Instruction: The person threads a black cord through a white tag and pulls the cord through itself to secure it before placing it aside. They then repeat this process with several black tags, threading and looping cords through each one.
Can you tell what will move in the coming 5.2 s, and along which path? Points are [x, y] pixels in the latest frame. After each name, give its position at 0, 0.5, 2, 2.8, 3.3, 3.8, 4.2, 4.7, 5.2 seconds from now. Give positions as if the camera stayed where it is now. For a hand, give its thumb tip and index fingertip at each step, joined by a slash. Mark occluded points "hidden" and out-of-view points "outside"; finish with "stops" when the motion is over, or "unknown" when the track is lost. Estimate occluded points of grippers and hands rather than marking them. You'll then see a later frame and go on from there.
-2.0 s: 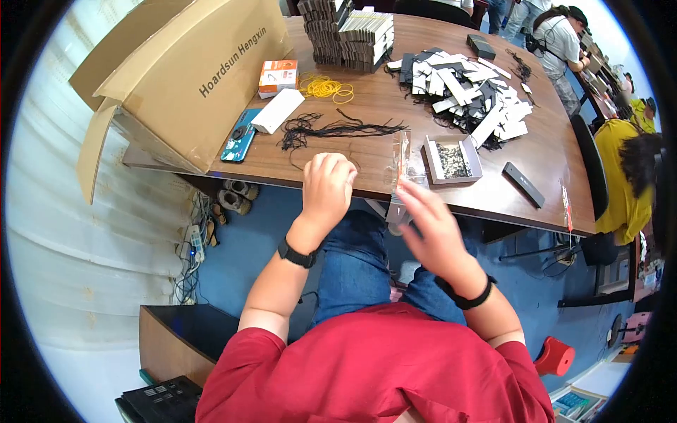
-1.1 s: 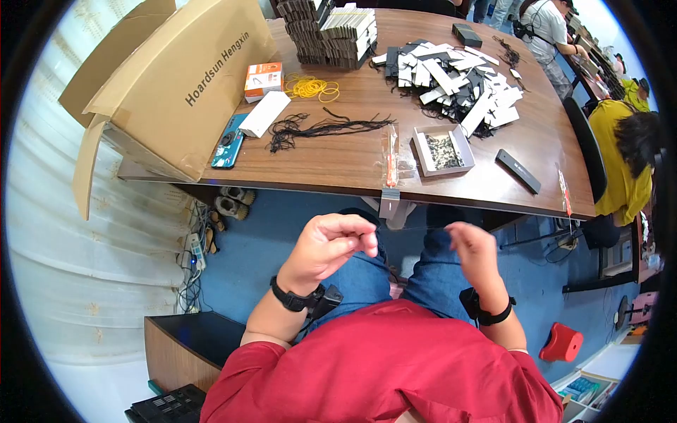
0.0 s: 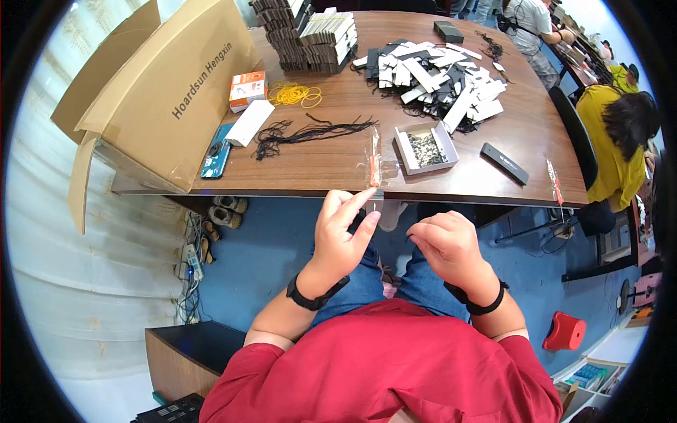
thin black cord: [403, 239] [407, 217] [393, 206] [395, 216] [391, 214] [390, 215] [391, 216] [393, 216] [343, 202]
small safety pin: hidden hidden [413, 155] [399, 213] [394, 209] [393, 210] [393, 215] [396, 216] [391, 240]
left hand: [378, 215]/[370, 188] [400, 222]/[403, 212] [387, 209]/[389, 204] [387, 222]/[390, 213] [384, 221]/[386, 212] [385, 220]/[387, 212] [387, 221]/[390, 215] [388, 217]/[389, 216] [305, 174]/[311, 171]
right hand: [415, 240]/[415, 234] [413, 226]/[416, 223] [422, 161]/[415, 155] [406, 218]/[400, 203] [402, 216]/[397, 199] [399, 214]/[395, 199] [396, 220]/[396, 211] [405, 219]/[401, 208] [392, 243]/[393, 246]

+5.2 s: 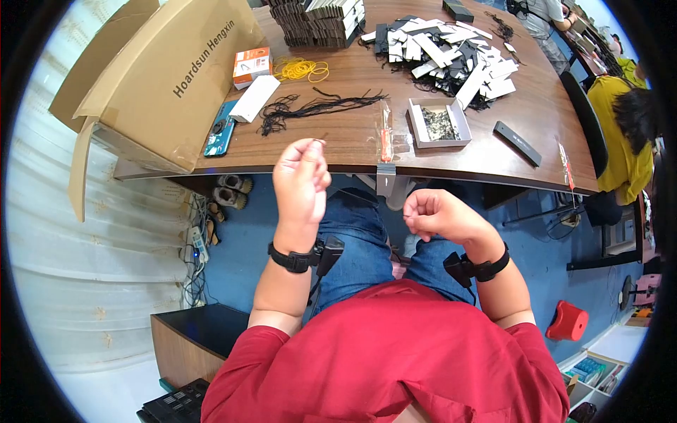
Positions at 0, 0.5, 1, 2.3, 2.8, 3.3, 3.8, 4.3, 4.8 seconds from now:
thin black cord: [354, 176] [352, 180] [405, 199] [409, 188] [412, 183] [414, 187] [407, 196] [410, 204] [408, 203]
left hand: [314, 146]/[321, 143] [310, 155]/[313, 155] [406, 196]/[408, 197] [406, 191]/[404, 193] [402, 190]/[403, 190] [409, 194]/[410, 194] [397, 180]/[407, 183] [415, 210]/[415, 206] [412, 206]/[413, 202]
right hand: [406, 220]/[407, 223] [424, 214]/[411, 211] [418, 205]/[412, 198] [417, 191]/[420, 185] [428, 190]/[425, 163] [425, 187]/[429, 183] [422, 208]/[425, 205] [424, 203]/[428, 199] [421, 194]/[423, 206]

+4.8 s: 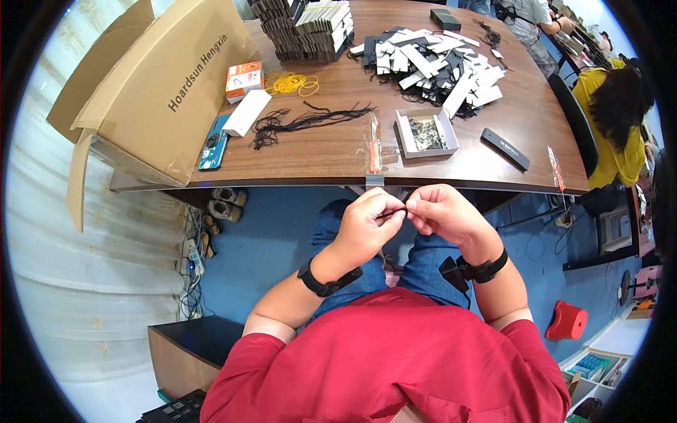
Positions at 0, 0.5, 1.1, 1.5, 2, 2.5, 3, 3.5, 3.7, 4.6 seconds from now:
thin black cord: [396, 213] [388, 203] [396, 203] [399, 193] [407, 202] [413, 205] [410, 206] [409, 202] [409, 202] [388, 209]
left hand: [399, 215]/[401, 211] [396, 209]/[393, 202] [399, 207]/[397, 203] [393, 198]/[396, 196] [400, 207]/[403, 202] [403, 212]/[406, 206] [403, 211]/[406, 209] [399, 207]/[400, 204] [399, 207]/[400, 204] [383, 211]/[385, 212]
right hand: [408, 203]/[410, 214] [403, 207]/[408, 204] [400, 210]/[403, 204] [408, 205]/[410, 197] [416, 204]/[423, 201] [424, 202]/[420, 204] [420, 210]/[420, 202] [431, 201]/[425, 190] [417, 205]/[416, 200] [392, 220]/[393, 207]

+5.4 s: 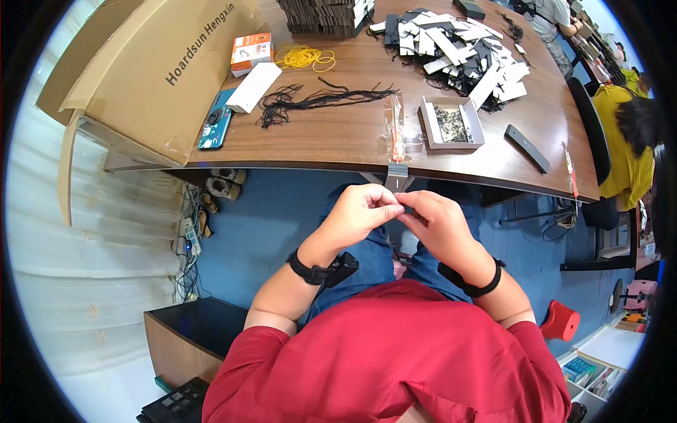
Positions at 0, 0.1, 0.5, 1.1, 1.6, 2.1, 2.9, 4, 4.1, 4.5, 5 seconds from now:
black and white paper tag: [397, 182] [397, 182] [397, 182] [397, 182] [397, 182] [395, 187] [390, 197] [413, 203] [416, 201] [420, 211] [437, 214]
thin black cord: [400, 206] [399, 206] [400, 201] [396, 197] [398, 199] [395, 195] [385, 211] [408, 203] [412, 202] [419, 209] [443, 205]
left hand: [398, 207]/[398, 209] [397, 199]/[398, 204] [398, 206]/[398, 202] [389, 189]/[388, 186] [395, 196]/[397, 194] [392, 198]/[395, 194] [384, 211]/[387, 212] [398, 207]/[403, 206] [407, 207]/[411, 204] [410, 201]/[421, 206] [436, 233]/[437, 205]
right hand: [400, 217]/[399, 198] [402, 208]/[403, 195] [401, 207]/[403, 200] [403, 188]/[399, 191] [399, 205]/[397, 205] [407, 193]/[405, 183] [393, 215]/[394, 208] [443, 199]/[429, 183] [428, 213]/[418, 188] [420, 214]/[426, 208] [449, 203]/[446, 208]

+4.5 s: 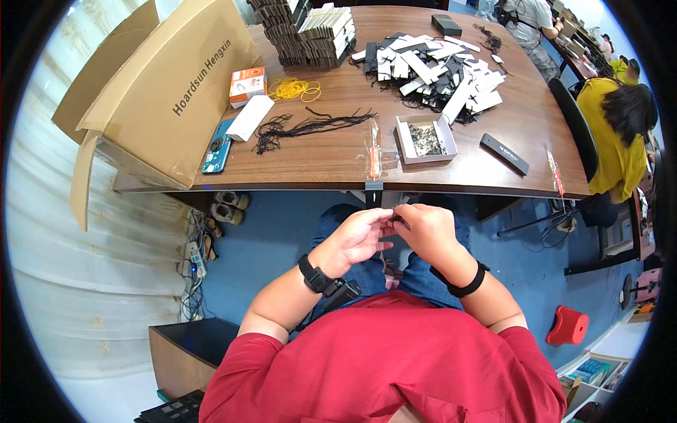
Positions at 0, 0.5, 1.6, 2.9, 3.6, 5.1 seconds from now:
black and white paper tag: [396, 220] [410, 220] [407, 241] [458, 82] stops
black and white paper tag: hidden hidden hidden [249, 118] [383, 232] [377, 199]
thin black cord: [395, 218] [414, 212] hidden hidden hidden hidden
left hand: [387, 212]/[398, 216] [411, 238]/[411, 213] [395, 255]/[403, 215] [242, 128]/[237, 127] [368, 230]/[374, 218] [318, 151]/[316, 146]
right hand: [395, 222]/[401, 216] [415, 208]/[415, 213] [401, 247]/[398, 241] [466, 168]/[466, 152] [391, 237]/[395, 212] [444, 174]/[445, 171]

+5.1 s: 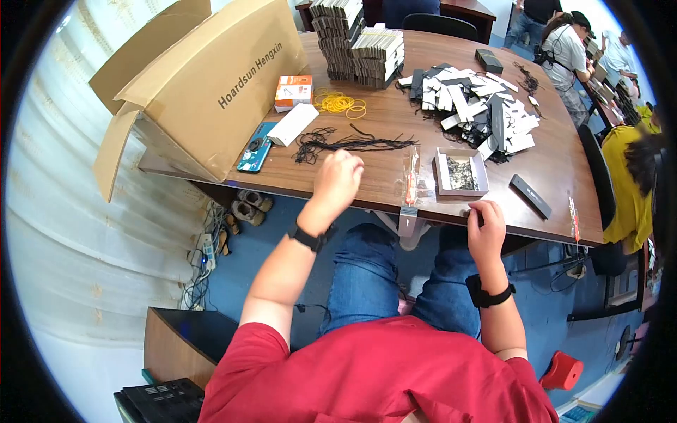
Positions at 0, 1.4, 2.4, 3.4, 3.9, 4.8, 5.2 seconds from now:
bundle of black cords: [348, 143] [345, 158] [347, 170] [348, 177] [344, 175] stops
thin black cord: hidden hidden hidden [356, 156] [367, 148] [389, 230] [399, 276]
left hand: [360, 169]/[358, 165] [366, 184]/[372, 177] [336, 145]/[333, 145] [342, 171]/[343, 165] [334, 167]/[334, 164] [320, 152]/[318, 134] [397, 266]/[407, 268]
right hand: [475, 210]/[476, 207] [409, 183]/[407, 175] [397, 171]/[397, 166] [368, 155]/[363, 154] [389, 147]/[391, 146] [518, 270]/[519, 269] [407, 287]/[406, 287]

